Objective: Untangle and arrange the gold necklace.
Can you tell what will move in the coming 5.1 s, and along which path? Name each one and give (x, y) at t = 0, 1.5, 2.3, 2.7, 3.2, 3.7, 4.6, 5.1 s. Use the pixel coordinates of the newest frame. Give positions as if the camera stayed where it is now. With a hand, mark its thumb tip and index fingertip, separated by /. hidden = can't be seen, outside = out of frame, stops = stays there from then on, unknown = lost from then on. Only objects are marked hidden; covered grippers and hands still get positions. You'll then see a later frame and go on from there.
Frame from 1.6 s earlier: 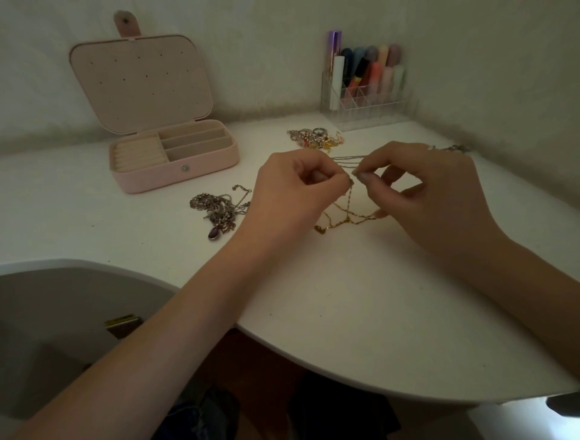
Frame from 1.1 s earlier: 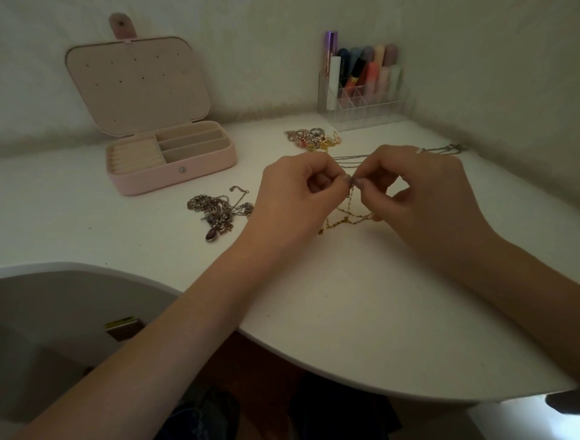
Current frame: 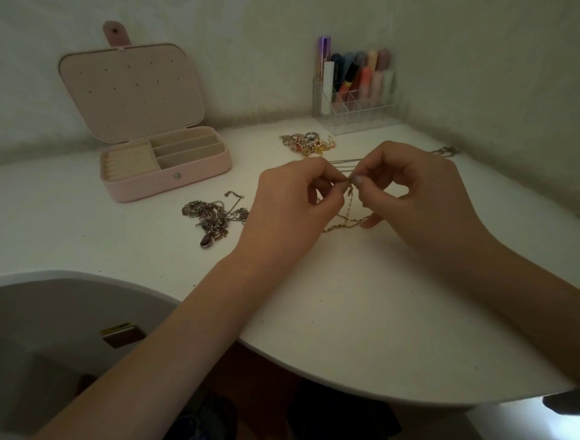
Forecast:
left hand: (341, 182)/(346, 183) (340, 190)/(344, 200) (342, 190)/(345, 200) (333, 182)/(343, 189) (351, 177)/(346, 182) (342, 173)/(346, 181) (351, 178)/(349, 184) (346, 190)/(344, 196)
right hand: (355, 179)/(351, 179) (345, 181)/(348, 188) (345, 179)/(334, 191) (349, 171)/(348, 184) (347, 166)/(342, 180) (348, 165)/(350, 177) (346, 168)/(349, 173) (344, 175)/(346, 185)

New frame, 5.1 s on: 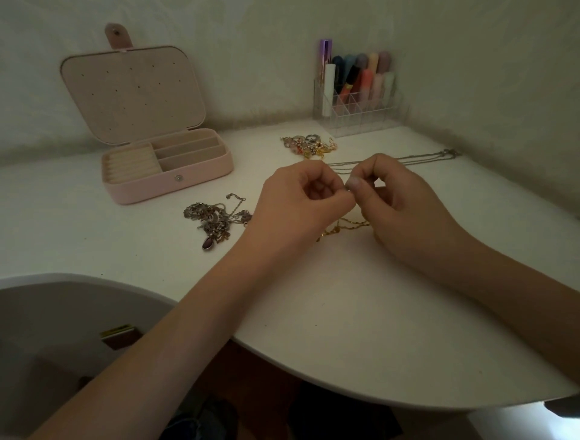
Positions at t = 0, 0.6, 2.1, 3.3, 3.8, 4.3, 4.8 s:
left hand: (348, 193)/(346, 198) (350, 193)/(350, 194) (347, 191)/(352, 195) (354, 187)/(353, 182) (352, 186)/(350, 181) (366, 187)/(353, 185) (361, 188)/(353, 191)
right hand: (347, 178)/(348, 188) (345, 175)/(341, 195) (346, 173)/(342, 197) (351, 168)/(344, 192) (348, 172)/(341, 195) (351, 170)/(353, 193) (354, 168)/(353, 191)

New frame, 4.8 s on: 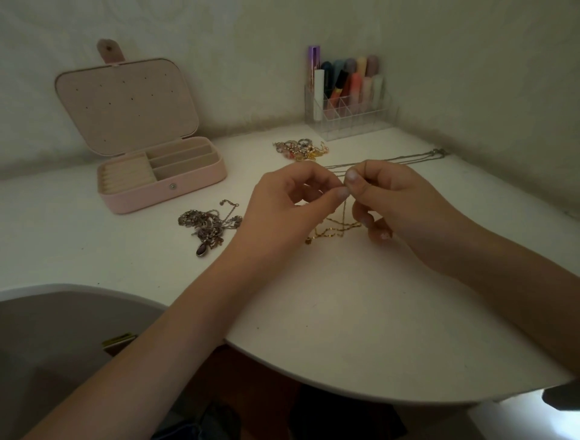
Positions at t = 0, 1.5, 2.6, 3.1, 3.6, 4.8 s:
left hand: (348, 190)/(341, 193) (349, 192)/(343, 175) (334, 186)/(334, 190) (336, 192)/(335, 192) (338, 182)/(341, 188) (339, 185)/(337, 189)
right hand: (340, 171)/(341, 194) (338, 173)/(332, 193) (340, 179)/(331, 175) (345, 191)/(343, 191) (346, 182)/(342, 183) (342, 177)/(341, 182)

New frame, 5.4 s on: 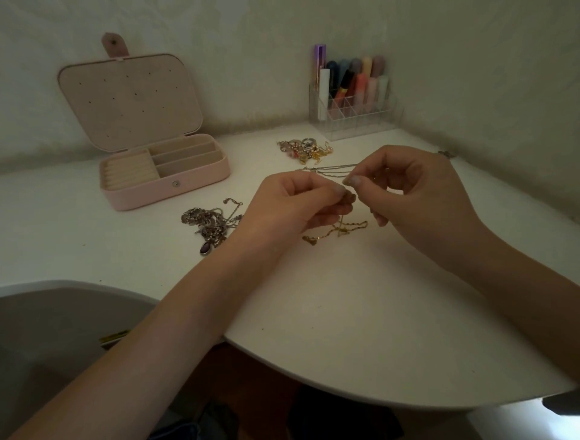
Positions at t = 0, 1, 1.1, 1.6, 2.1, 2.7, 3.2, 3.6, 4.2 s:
left hand: (340, 192)/(348, 197) (338, 180)/(348, 193) (339, 179)/(348, 190) (338, 179)/(342, 192) (338, 180)/(343, 195) (331, 177)/(341, 193) (340, 191)/(345, 193) (334, 199)/(350, 204) (338, 179)/(356, 176)
right hand: (347, 178)/(347, 182) (345, 181)/(345, 185) (346, 180)/(345, 185) (345, 184)/(340, 181) (338, 197)/(336, 186) (353, 175)/(345, 181) (367, 157)/(366, 164) (365, 163)/(357, 149) (346, 182)/(333, 169)

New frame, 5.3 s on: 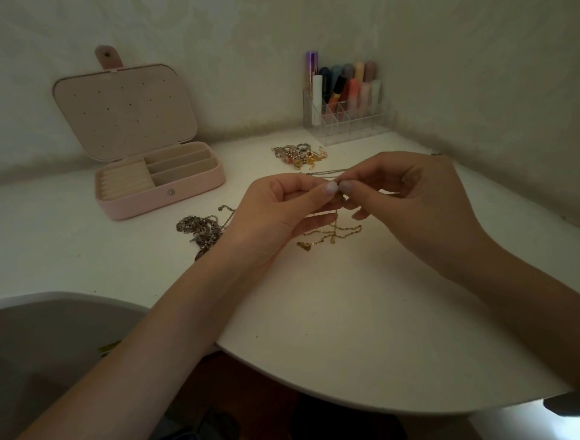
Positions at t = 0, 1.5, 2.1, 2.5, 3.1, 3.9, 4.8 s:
gold chain necklace with small beads: (334, 228) (336, 228) (338, 233) (335, 236) (332, 226) (321, 220) (322, 217)
left hand: (333, 188)/(340, 192) (345, 203)/(335, 190) (341, 207)/(345, 193) (337, 208)/(346, 207) (326, 208)/(337, 206) (331, 183)/(332, 185) (323, 173)/(339, 192)
right hand: (339, 183)/(335, 178) (338, 191)/(333, 198) (345, 189)/(342, 204) (348, 189)/(348, 194) (354, 176)/(356, 184) (336, 187)/(334, 195) (382, 134)/(376, 144)

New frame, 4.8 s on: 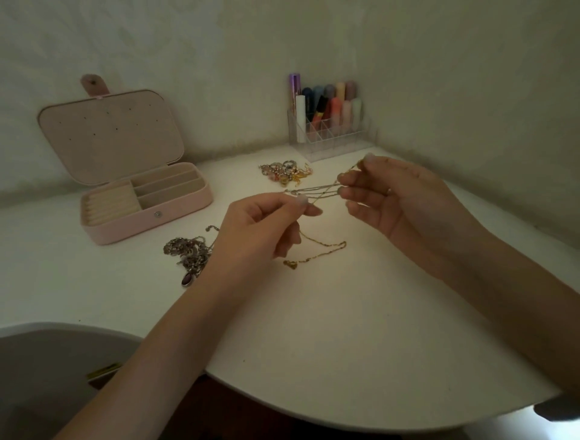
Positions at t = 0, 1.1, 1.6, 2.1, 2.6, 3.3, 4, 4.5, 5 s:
gold chain necklace with small beads: (305, 236) (273, 245) (273, 246) (259, 255) (273, 250) (341, 226) (330, 207) (320, 240) (301, 235)
left hand: (305, 194)/(321, 212) (264, 196)/(267, 225) (265, 196)/(272, 222) (256, 195)/(260, 217) (277, 202)/(294, 216) (290, 212)/(301, 210) (212, 239)/(198, 263) (165, 188)/(164, 214) (198, 156)/(216, 145)
right hand: (360, 156)/(354, 166) (361, 170)/(363, 159) (362, 174)/(372, 155) (375, 161)/(365, 149) (393, 153)/(389, 149) (474, 159)/(480, 156) (465, 170)/(479, 161) (446, 151)/(443, 147) (423, 143)/(419, 134)

